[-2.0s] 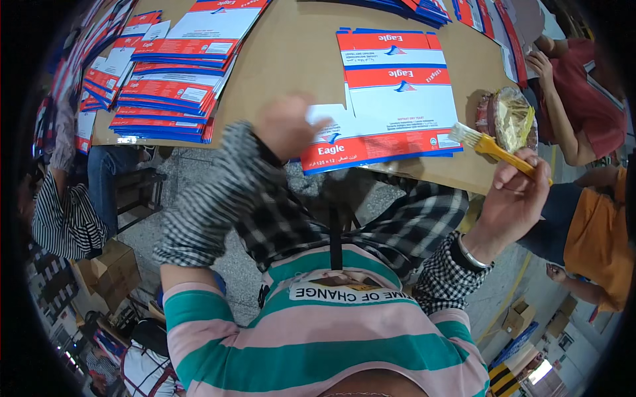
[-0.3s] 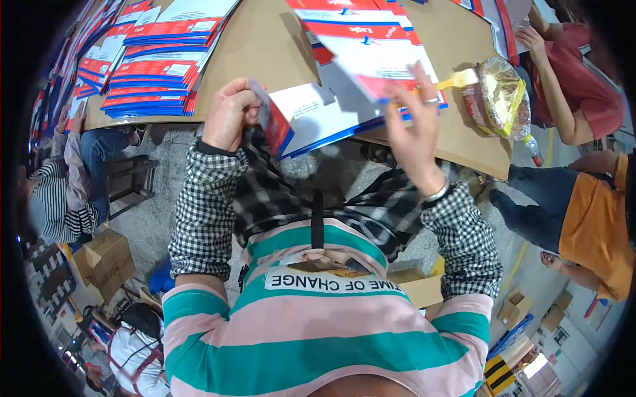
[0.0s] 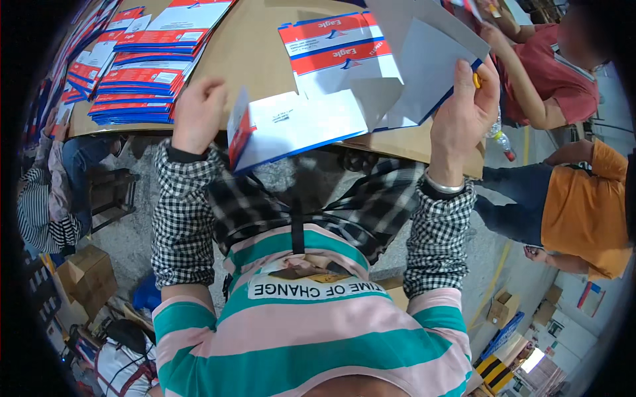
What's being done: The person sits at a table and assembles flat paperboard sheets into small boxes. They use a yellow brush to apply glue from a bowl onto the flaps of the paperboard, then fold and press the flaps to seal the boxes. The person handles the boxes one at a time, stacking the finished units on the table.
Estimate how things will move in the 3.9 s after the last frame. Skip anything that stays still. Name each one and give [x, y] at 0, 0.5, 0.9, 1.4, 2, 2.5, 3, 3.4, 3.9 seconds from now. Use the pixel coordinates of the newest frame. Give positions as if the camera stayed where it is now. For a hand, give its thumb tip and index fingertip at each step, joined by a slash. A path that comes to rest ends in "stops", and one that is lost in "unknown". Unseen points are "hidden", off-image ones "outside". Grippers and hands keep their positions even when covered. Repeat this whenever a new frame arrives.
yellow glue brush: [477, 79] [512, 127] [501, 143] [473, 105] [416, 51] [372, 121] [364, 120] [356, 122] [359, 102]
red, white and blue Eagle paperboard box blank: [397, 84] [437, 69] [399, 85] [347, 73] [357, 66] [370, 68] [364, 54] [379, 63] [386, 79]
left hand: [221, 83]/[221, 81] [395, 87]/[361, 60] [340, 72]/[327, 62] [282, 74]/[270, 61] [286, 79]/[287, 68] [299, 97]/[277, 83] [299, 85]/[286, 58] [310, 79]/[292, 57] [302, 84]/[303, 66]
right hand: [460, 64]/[464, 61] [500, 101]/[504, 91] [500, 125]/[500, 118] [537, 168]/[536, 153] [501, 93]/[463, 43] [431, 93]/[392, 90] [417, 88]/[383, 85] [406, 86]/[373, 87] [391, 80]/[373, 78]

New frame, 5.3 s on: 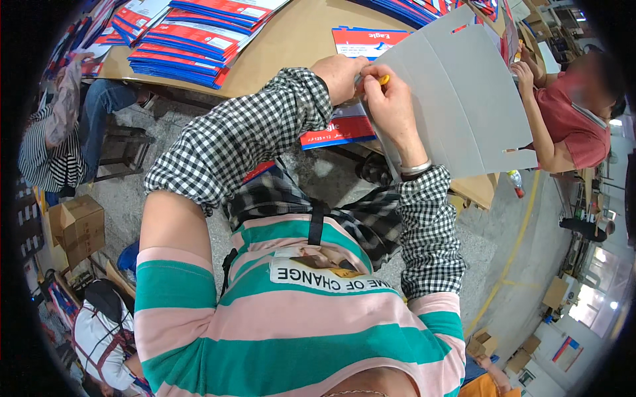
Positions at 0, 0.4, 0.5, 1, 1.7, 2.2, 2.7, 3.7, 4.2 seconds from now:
yellow glue brush: [380, 80] [426, 104] [477, 152] [534, 186] [372, 94] [381, 97] [376, 99] [336, 191] [314, 200]
red, white and blue Eagle paperboard box blank: [432, 104] [424, 98] [404, 82] [341, 76] [352, 71] [353, 134] [342, 130] [388, 157] [392, 168]
left hand: [353, 82]/[368, 70] [348, 83]/[359, 69] [337, 81]/[340, 63] [358, 83]/[360, 67] [297, 80]/[303, 69] [269, 143]/[261, 144] [288, 152]/[282, 171] [275, 211]/[281, 213] [279, 208]/[285, 210]
right hand: [369, 78]/[365, 75] [457, 88]/[440, 85] [542, 161]/[516, 136] [576, 219]/[572, 189] [415, 100]/[386, 82] [409, 99]/[377, 83] [406, 104]/[373, 88] [338, 176]/[325, 178] [310, 196]/[304, 195]

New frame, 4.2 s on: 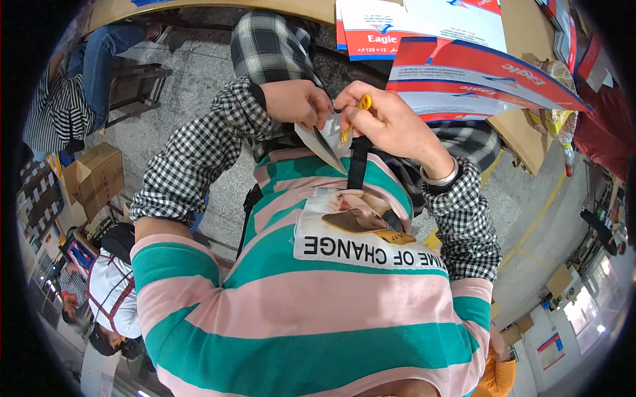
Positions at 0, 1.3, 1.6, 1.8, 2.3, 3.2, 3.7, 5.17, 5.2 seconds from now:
yellow glue brush: [356, 116] [380, 104] [447, 65] [548, 39] [589, 253] [578, 119] [555, 80] [548, 71] [550, 72]
red, white and blue Eagle paperboard box blank: [452, 94] [458, 69] [418, 7] outside [476, 28] outside outside outside outside
left hand: [310, 126]/[317, 129] [310, 120]/[318, 123] [312, 96]/[327, 90] [304, 58]/[326, 57] [341, 15]/[356, 28] [344, 4]/[354, 7] [340, 13]/[347, 8] [336, 31]/[376, 82] [339, 32]/[381, 90]
right hand: [351, 111]/[342, 110] [396, 57]/[377, 76] [500, 23]/[448, 14] [586, 50]/[557, 29] [608, 284]/[608, 257] [583, 116]/[581, 114] [557, 77]/[556, 79] [581, 93]/[571, 76] [584, 95]/[573, 77]

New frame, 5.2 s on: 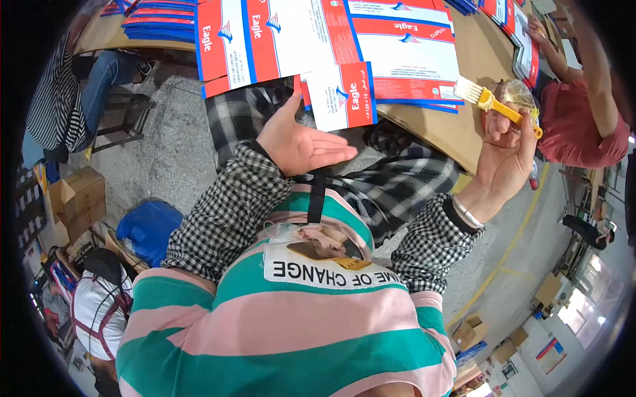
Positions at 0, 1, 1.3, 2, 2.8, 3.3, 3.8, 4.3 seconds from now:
yellow glue brush: [499, 107] [538, 163] [499, 140] [437, 135] [434, 134] [436, 140] [428, 139] [420, 144]
red, white and blue Eagle paperboard box blank: [295, 45] [332, 37] [358, 66] [370, 79] stops
left hand: [302, 90]/[342, 141] [354, 137]/[372, 119] [352, 140]/[369, 116] [348, 132]/[352, 121] [346, 131]/[354, 115] [347, 128]/[353, 114] stops
right hand: [534, 122]/[523, 107] [579, 187]/[572, 160] [548, 155]/[540, 133] [450, 132]/[446, 129] [444, 133]/[439, 128] [442, 138]/[438, 131] [432, 139]/[429, 133] [423, 145]/[421, 137]

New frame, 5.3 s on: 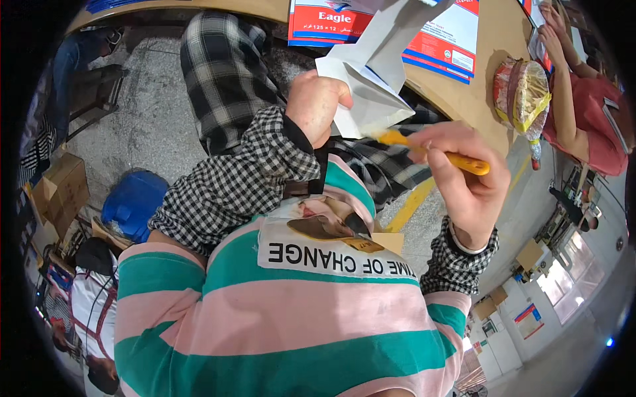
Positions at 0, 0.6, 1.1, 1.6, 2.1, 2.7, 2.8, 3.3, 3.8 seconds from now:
yellow glue brush: [425, 149] [426, 152] [429, 149] [440, 127] [452, 135] [443, 140] [437, 131] [459, 147] [504, 18]
red, white and blue Eagle paperboard box blank: [383, 45] [381, 45] [379, 48] [378, 46] [377, 46] [378, 47] [380, 47] [379, 41] outside
left hand: [348, 96]/[357, 79] [346, 96]/[358, 75] [343, 96]/[354, 80] [341, 97]/[352, 80] [338, 96]/[349, 82] [338, 98]/[350, 81] [340, 98]/[352, 81] [339, 96]/[350, 80] [325, 98]/[342, 82]
right hand: [422, 157]/[423, 148] [431, 158]/[432, 153] [433, 150]/[431, 144] [447, 131]/[444, 124] [456, 134]/[452, 126] [444, 141]/[444, 132] [444, 139]/[443, 132] [474, 154]/[473, 144] [455, 34]/[474, 19]

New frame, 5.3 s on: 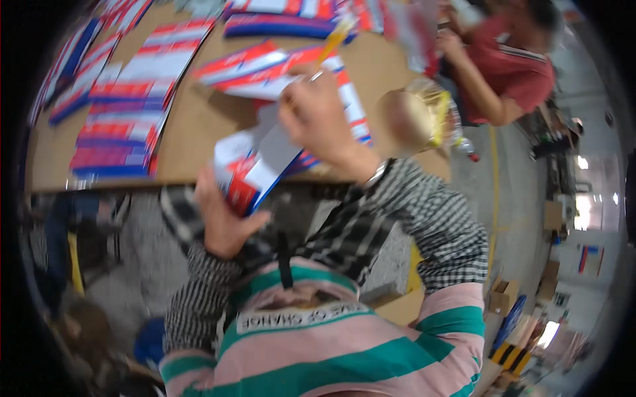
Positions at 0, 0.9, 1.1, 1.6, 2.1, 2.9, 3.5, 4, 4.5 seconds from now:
yellow glue brush: [330, 48] [317, 107] [318, 109] [322, 110] [329, 116] [360, 125] [371, 141] [404, 150] [422, 136]
red, white and blue Eagle paperboard box blank: [283, 109] [272, 123] [274, 125] [278, 121] [277, 118] [282, 124] [287, 131] [271, 146] [152, 51]
left hand: [263, 215]/[210, 169] [244, 190]/[230, 137] [241, 194]/[232, 138] [244, 195]/[237, 139] [257, 183]/[240, 144] [242, 186]/[232, 155] [239, 175]/[266, 189] [227, 195]/[240, 194] [106, 106]/[115, 106]
right hand: [287, 106]/[292, 100] [299, 165]/[295, 133] [296, 165]/[296, 135] [295, 164]/[299, 136] [295, 165]/[302, 133] [322, 161]/[330, 143] [328, 168]/[343, 147] [378, 157]/[377, 153] [405, 141]/[399, 141]

